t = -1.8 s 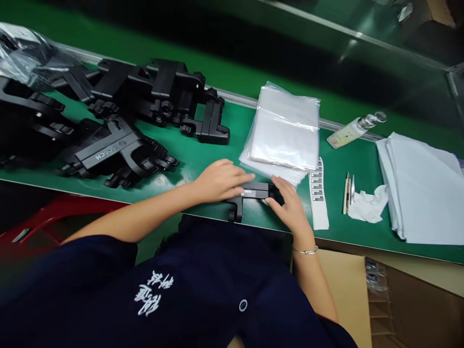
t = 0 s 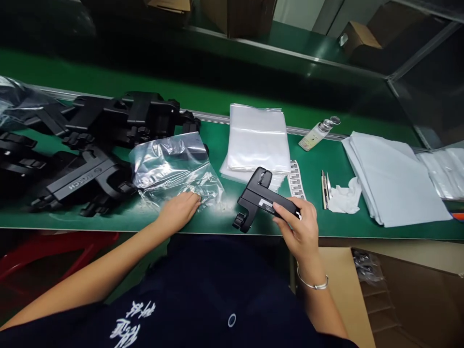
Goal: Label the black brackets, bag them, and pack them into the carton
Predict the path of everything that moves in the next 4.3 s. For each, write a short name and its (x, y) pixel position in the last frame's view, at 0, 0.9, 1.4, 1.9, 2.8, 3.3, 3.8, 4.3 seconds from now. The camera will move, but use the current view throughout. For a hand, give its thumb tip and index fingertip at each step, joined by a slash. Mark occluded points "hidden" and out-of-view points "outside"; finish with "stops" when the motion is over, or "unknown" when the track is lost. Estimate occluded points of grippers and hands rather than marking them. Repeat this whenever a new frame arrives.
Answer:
black plastic bracket: (264, 200) (252, 202) (266, 215) (280, 242) (205, 203) (221, 212) (290, 246) (445, 324)
clear plastic bag: (176, 172) (179, 174) (189, 177) (195, 192) (205, 209) (241, 211) (334, 246) (453, 335)
left hand: (201, 204)/(200, 205) (204, 217)/(207, 207) (199, 206)/(202, 208) (214, 194)/(213, 199) (258, 233)/(261, 236) (230, 203)/(239, 176) (285, 256)/(313, 231) (297, 248)/(314, 243)
right hand: (278, 216)/(272, 205) (271, 202)/(274, 188) (284, 224)/(283, 201) (285, 230)/(272, 211) (228, 209)/(218, 198) (276, 205)/(277, 182) (284, 250)/(288, 238) outside

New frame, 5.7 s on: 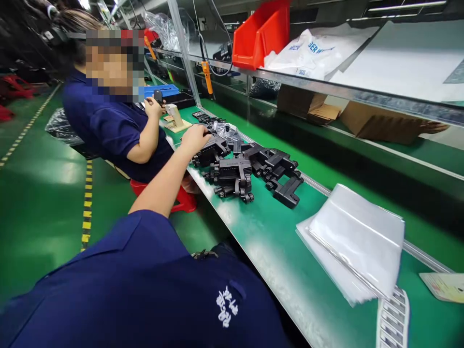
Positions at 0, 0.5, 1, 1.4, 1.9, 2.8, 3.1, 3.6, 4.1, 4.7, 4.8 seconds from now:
black plastic bracket: (210, 147) (191, 131) (289, 260) (306, 274) (313, 282) (296, 261) (289, 259) (293, 261) (307, 269) (320, 270) (317, 264)
left hand: (220, 135)/(216, 140) (206, 135)/(210, 139) unknown

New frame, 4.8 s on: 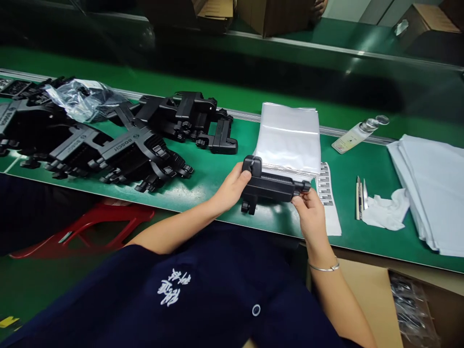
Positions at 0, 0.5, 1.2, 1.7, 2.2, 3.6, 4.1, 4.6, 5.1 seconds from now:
black plastic bracket: (270, 187) (250, 170) (275, 200) (282, 196) (270, 198) (236, 183) (236, 183) (236, 183) (256, 196)
white label backing strip: (328, 197) (328, 197) (328, 197) (328, 197) (328, 197) (324, 202) (313, 211) (322, 204) (322, 204)
small barcode label: hidden hidden hidden hidden hidden (327, 203) (325, 208) (314, 197) (264, 196)
left hand: (250, 172)/(254, 167) (221, 151)/(234, 159) (266, 176)/(274, 160) (254, 205)/(263, 169) (246, 173)/(258, 188) (314, 209)/(313, 192) (327, 211)/(323, 205) (289, 206)/(295, 191) (244, 187)/(251, 176)
right hand: (296, 194)/(293, 195) (251, 215)/(244, 202) (286, 187)/(270, 188) (295, 210)/(306, 187) (291, 194)/(292, 191) (335, 213)/(330, 219) (328, 213)/(326, 210) (323, 215)/(321, 202) (276, 192)/(275, 198)

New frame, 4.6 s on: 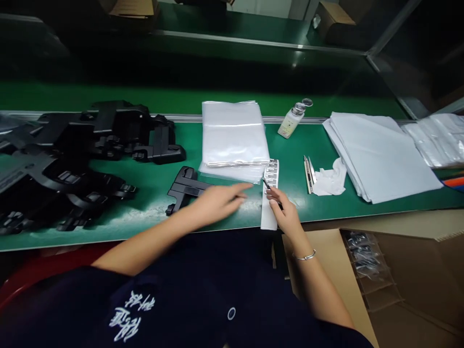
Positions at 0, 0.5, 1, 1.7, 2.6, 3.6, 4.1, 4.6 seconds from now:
black plastic bracket: (188, 189) (215, 197) (212, 198) (213, 199) (220, 198) stops
small barcode label: (266, 184) (215, 195) (209, 196) (208, 196) (210, 200) hidden hidden (214, 198)
left hand: (239, 198)/(246, 182) (197, 191)/(204, 179) unknown
right hand: (276, 198)/(274, 187) (225, 188)/(227, 194) (215, 189)/(217, 196) (215, 190)/(216, 197) (225, 196)/(220, 183) (227, 199)/(219, 187) (244, 246)/(223, 220) (256, 224)/(245, 207)

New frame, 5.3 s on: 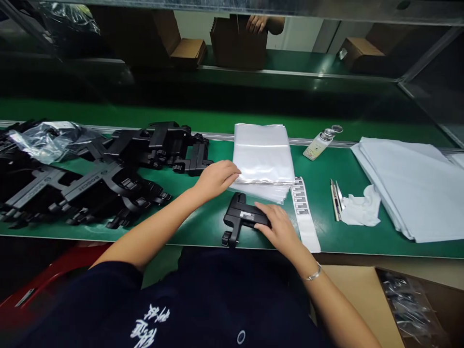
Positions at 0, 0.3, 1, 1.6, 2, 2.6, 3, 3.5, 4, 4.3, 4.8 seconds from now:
black plastic bracket: (245, 217) (280, 205) (293, 214) (291, 206) (275, 212) (282, 223) (285, 223) (285, 220) (278, 216) (274, 218) (297, 245)
clear plastic bag: (262, 153) (263, 153) (266, 153) (266, 153) (266, 153) (266, 153) (264, 153) (245, 155) (220, 204) (220, 195) (221, 184)
small barcode label: (247, 217) (285, 210) (291, 211) (296, 213) (280, 219) hidden hidden hidden hidden hidden hidden
left hand: (238, 175)/(241, 175) (261, 183)/(266, 169) (268, 173)/(267, 166) (276, 193)/(278, 173) (275, 207)/(273, 175) (258, 182)/(258, 179) (246, 171)/(247, 173) (226, 173)/(224, 176) (240, 248)/(247, 223) (244, 230)/(251, 212) (239, 212)/(241, 195)
right hand: (255, 222)/(252, 204) (294, 221)/(298, 204) (311, 221)/(304, 205) (302, 230)/(320, 213) (290, 233)/(286, 219) (299, 230)/(290, 217) (303, 233)/(290, 218) (302, 228)/(292, 215) (295, 222)/(283, 211) (289, 226)/(280, 210) (292, 238)/(297, 214)

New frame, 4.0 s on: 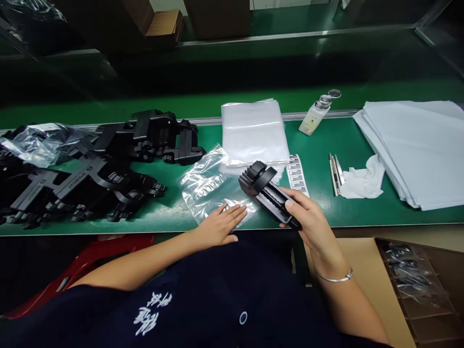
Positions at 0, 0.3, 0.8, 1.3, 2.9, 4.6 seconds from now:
black plastic bracket: (268, 194) (265, 196) (291, 222) (261, 231) (207, 194) outside
clear plastic bag: (214, 189) (214, 180) (214, 169) (205, 172) (218, 193) outside
small barcode label: hidden hidden hidden hidden (205, 201) outside
left hand: (238, 229)/(244, 205) (241, 212)/(247, 194) (235, 195)/(236, 179) (217, 186)/(221, 189) (268, 212)/(283, 218) (268, 218)/(279, 209)
right hand: (284, 199)/(274, 189) (279, 203)/(271, 188) (285, 215)/(290, 192) (258, 223)/(256, 201) (228, 200)/(220, 192) outside

